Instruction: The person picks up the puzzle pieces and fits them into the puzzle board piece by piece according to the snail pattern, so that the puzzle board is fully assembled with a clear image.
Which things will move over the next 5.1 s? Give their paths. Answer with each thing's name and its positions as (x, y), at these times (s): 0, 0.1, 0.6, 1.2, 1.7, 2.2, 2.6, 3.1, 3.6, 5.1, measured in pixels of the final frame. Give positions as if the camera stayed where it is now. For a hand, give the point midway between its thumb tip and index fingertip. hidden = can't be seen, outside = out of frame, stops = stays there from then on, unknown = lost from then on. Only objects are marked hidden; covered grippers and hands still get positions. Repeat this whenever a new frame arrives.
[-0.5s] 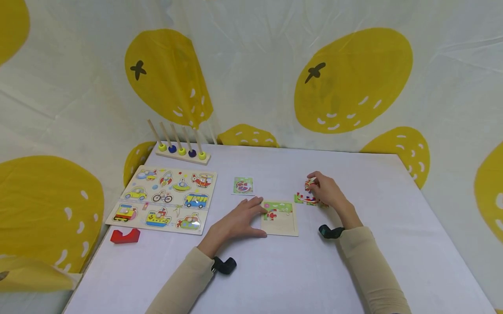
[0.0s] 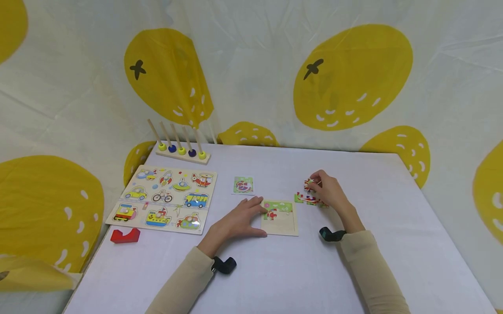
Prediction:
red-patterned center puzzle piece: (309, 184) (308, 184) (302, 188) (291, 200) (281, 211) (277, 216) stops
right hand: (316, 182) (315, 183) (309, 189) (298, 199) (288, 209) (285, 214) (282, 217) (282, 217) (283, 216) (302, 194)

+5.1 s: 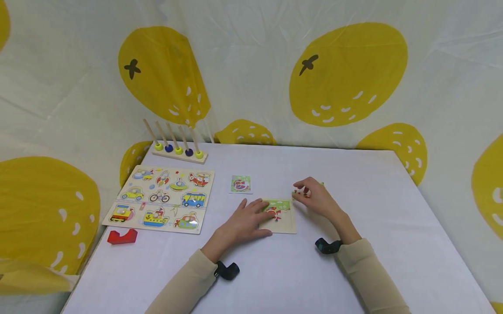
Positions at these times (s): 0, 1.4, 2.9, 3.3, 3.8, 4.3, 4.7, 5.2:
pale green edge puzzle piece with red tab: hidden (319, 185) (319, 184) (314, 188) (305, 196) (294, 204) (287, 210) (286, 212)
right hand: (300, 192) (328, 185) (331, 183) (326, 187) (315, 195) (305, 203) (298, 211) (295, 212)

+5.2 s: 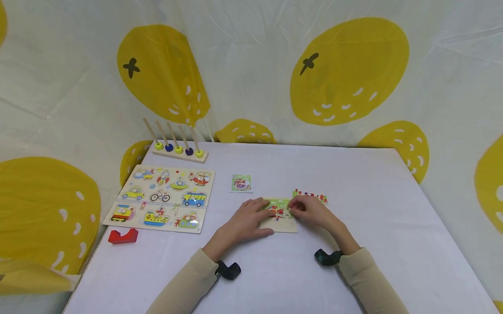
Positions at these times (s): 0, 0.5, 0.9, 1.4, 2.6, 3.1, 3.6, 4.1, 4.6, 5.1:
mostly green corner puzzle piece: (297, 193) (297, 193) (297, 193) (297, 193) (297, 193) (297, 193) (297, 193) (292, 196) (284, 204) (272, 214)
right hand: (295, 212) (291, 214) (290, 214) (290, 214) (302, 194) (302, 192) (303, 189) (298, 192) (290, 201) (279, 211)

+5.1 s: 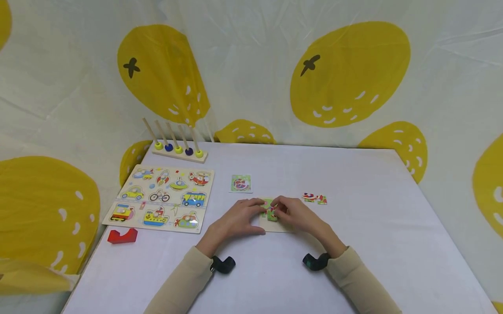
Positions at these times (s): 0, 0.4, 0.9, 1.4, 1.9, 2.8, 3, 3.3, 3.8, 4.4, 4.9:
right hand: (278, 211) (275, 217) (273, 221) (273, 221) (275, 219) (301, 197) (306, 196) (310, 196) (315, 197) (314, 197) (310, 197)

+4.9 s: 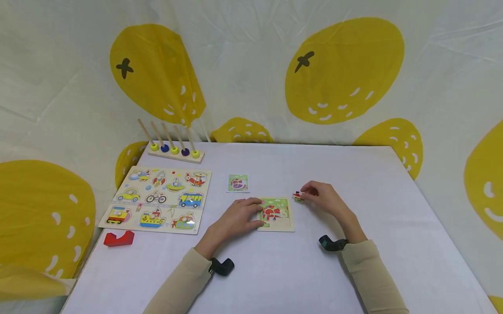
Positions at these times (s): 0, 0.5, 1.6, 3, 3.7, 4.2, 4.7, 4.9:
purple and red edge puzzle piece: (299, 196) (287, 204) (274, 221) stops
right hand: (307, 196) (296, 204) (281, 220) (293, 207) (315, 195) (322, 196) stops

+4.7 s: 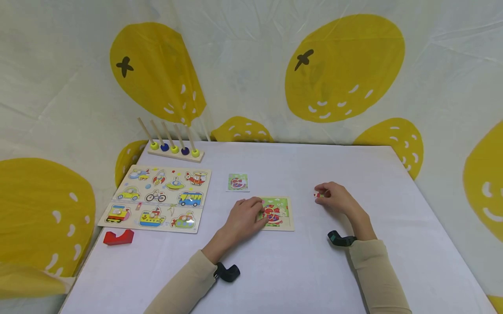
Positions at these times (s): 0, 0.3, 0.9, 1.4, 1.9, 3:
green corner puzzle piece with red and white markings: (318, 196) (319, 195) (318, 196) (307, 200) (294, 208) (286, 219)
right hand: (322, 195) (322, 195) (324, 193) (314, 197) (300, 205) (289, 217)

